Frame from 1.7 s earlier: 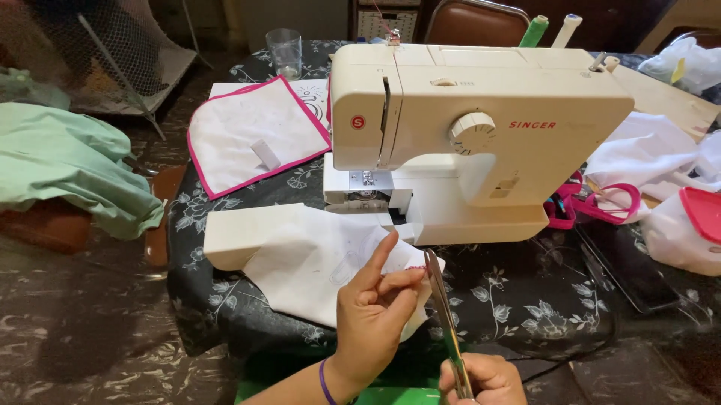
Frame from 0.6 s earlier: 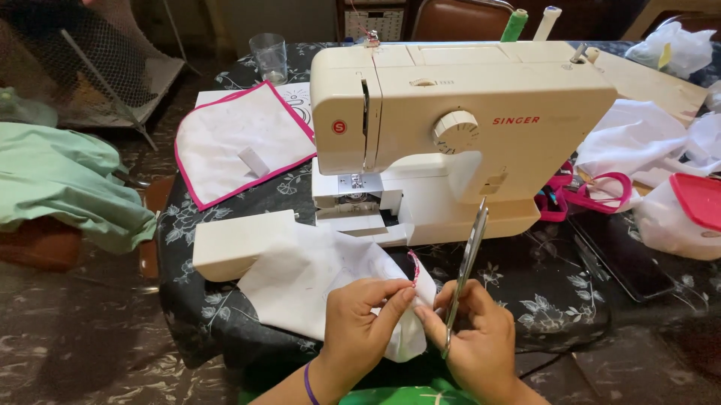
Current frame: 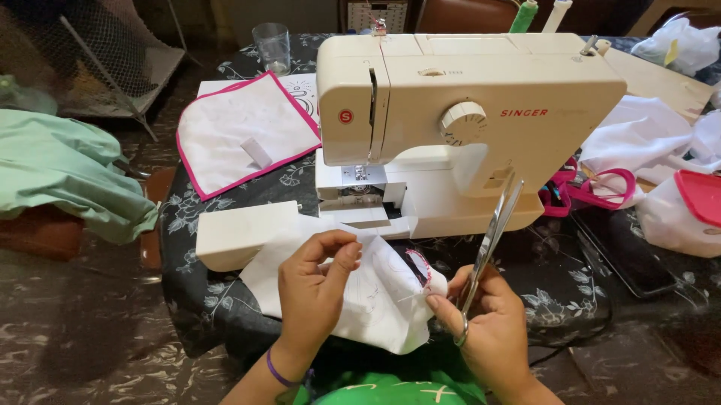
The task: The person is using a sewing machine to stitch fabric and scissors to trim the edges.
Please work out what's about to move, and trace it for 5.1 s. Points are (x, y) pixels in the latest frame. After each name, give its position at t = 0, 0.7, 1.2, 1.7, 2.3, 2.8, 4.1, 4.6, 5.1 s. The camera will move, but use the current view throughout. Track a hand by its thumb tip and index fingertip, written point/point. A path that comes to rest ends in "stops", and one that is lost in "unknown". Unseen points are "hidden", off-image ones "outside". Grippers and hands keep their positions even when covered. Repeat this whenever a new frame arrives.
metal scissors: (481, 261) (458, 269) hidden hidden (446, 329) (445, 334) (445, 329) stops
white fabric piece with pink stitching: (355, 283) (325, 275) (314, 267) (313, 268) stops
left hand: (353, 246)/(357, 241) (422, 302)/(425, 278) (401, 272)/(399, 246) (397, 273)/(397, 246) (405, 282)/(399, 241) (397, 277)/(381, 225) (395, 274)/(375, 228) (394, 277)/(374, 229) (399, 279)/(380, 234)
right hand: (430, 300)/(451, 290) (421, 308)/(443, 310) unknown

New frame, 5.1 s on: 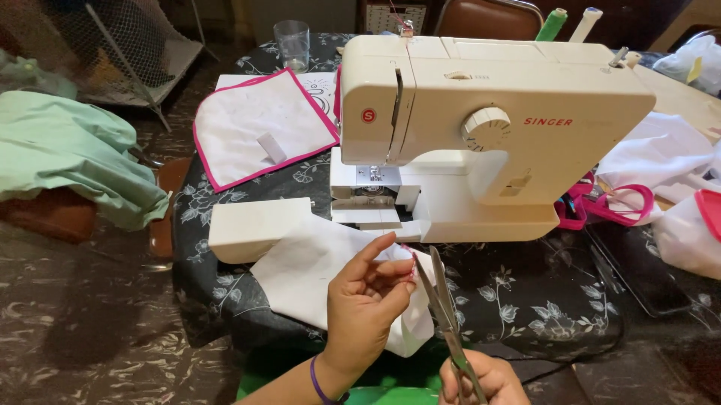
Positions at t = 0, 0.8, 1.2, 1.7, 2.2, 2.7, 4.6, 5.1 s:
metal scissors: (452, 334) (448, 335) (468, 316) (495, 291) (469, 241) (478, 247) hidden (438, 345)
left hand: (412, 283)/(395, 237) (403, 275)/(385, 232) (403, 276)/(383, 233) (407, 284)/(390, 239) (409, 278)/(411, 271) (402, 273)/(399, 260) (384, 274)/(393, 253) (387, 282)/(398, 255)

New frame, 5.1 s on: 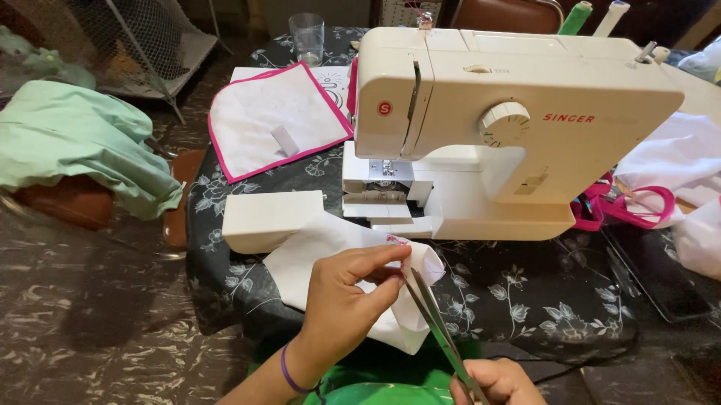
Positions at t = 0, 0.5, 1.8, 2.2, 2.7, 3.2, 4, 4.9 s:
metal scissors: (446, 343) (446, 340) (448, 340) (444, 339) (459, 333) (446, 343) stops
white fabric piece with pink stitching: (338, 259) (337, 259) (332, 261) (333, 260) (327, 262) stops
left hand: (398, 279)/(409, 251) (402, 279)/(409, 251) (408, 279)/(389, 226) (412, 282)/(390, 228) (405, 279)/(369, 218) (408, 276)/(368, 217) (413, 277)/(373, 217) (413, 279)/(377, 217)
right hand: outside/(463, 404) outside/(463, 401) (450, 404)/(464, 402) (438, 400)/(454, 399) (451, 393)/(462, 395) (446, 401)/outside stops

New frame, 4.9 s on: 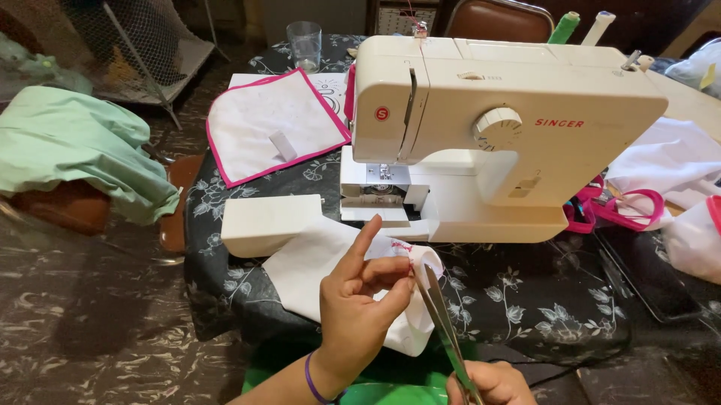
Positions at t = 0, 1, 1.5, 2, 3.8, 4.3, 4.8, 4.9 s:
metal scissors: (449, 341) (449, 341) (447, 342) (484, 318) (448, 338) (450, 336) (452, 334) (465, 321)
left hand: (412, 279)/(376, 219) (411, 279)/(365, 218) (412, 279)/(368, 220) (423, 300)/(384, 234) (408, 277)/(365, 221) (400, 270)/(362, 219) (406, 278)/(374, 225) (417, 293)/(385, 235)
right hand: (449, 400)/outside (442, 401)/(457, 404) outside/(455, 404) (473, 387)/(464, 376) (436, 400)/(452, 403) unknown

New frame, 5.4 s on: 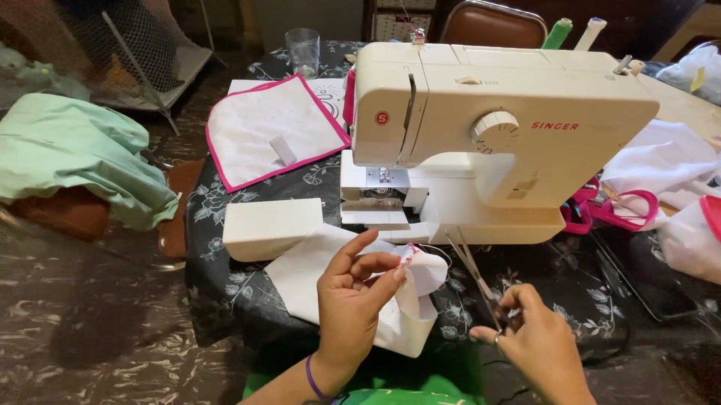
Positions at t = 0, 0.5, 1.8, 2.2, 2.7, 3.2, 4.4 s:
white fabric piece with pink stitching: (321, 276) (330, 273) (351, 278) (380, 289) (393, 297) (350, 277) (353, 293)
left hand: (401, 274)/(377, 233) (412, 275)/(401, 246) (419, 265)/(418, 276) (351, 235)/(359, 243) (402, 263)/(398, 247) (448, 302)/(451, 271) (443, 278)/(441, 276)
right hand: (473, 336)/(508, 314) (508, 337)/(498, 302) (453, 271)/(447, 267) (464, 265)/(460, 260) (459, 264)/(455, 275) (450, 295)/(450, 296) (464, 303)/(464, 314)

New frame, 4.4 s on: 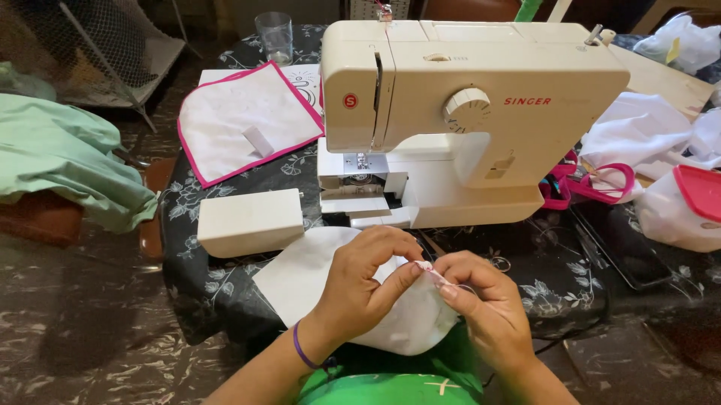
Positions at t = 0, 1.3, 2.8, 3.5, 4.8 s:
white fabric piece with pink stitching: (332, 283) (344, 294) (357, 303) (350, 296) (361, 295)
left hand: (421, 263)/(420, 261) (397, 254)/(397, 271) (368, 235)/(372, 251) (382, 247)/(386, 261) (361, 237)/(369, 250)
right hand: (445, 286)/(445, 298) (455, 259)/(446, 279) unknown

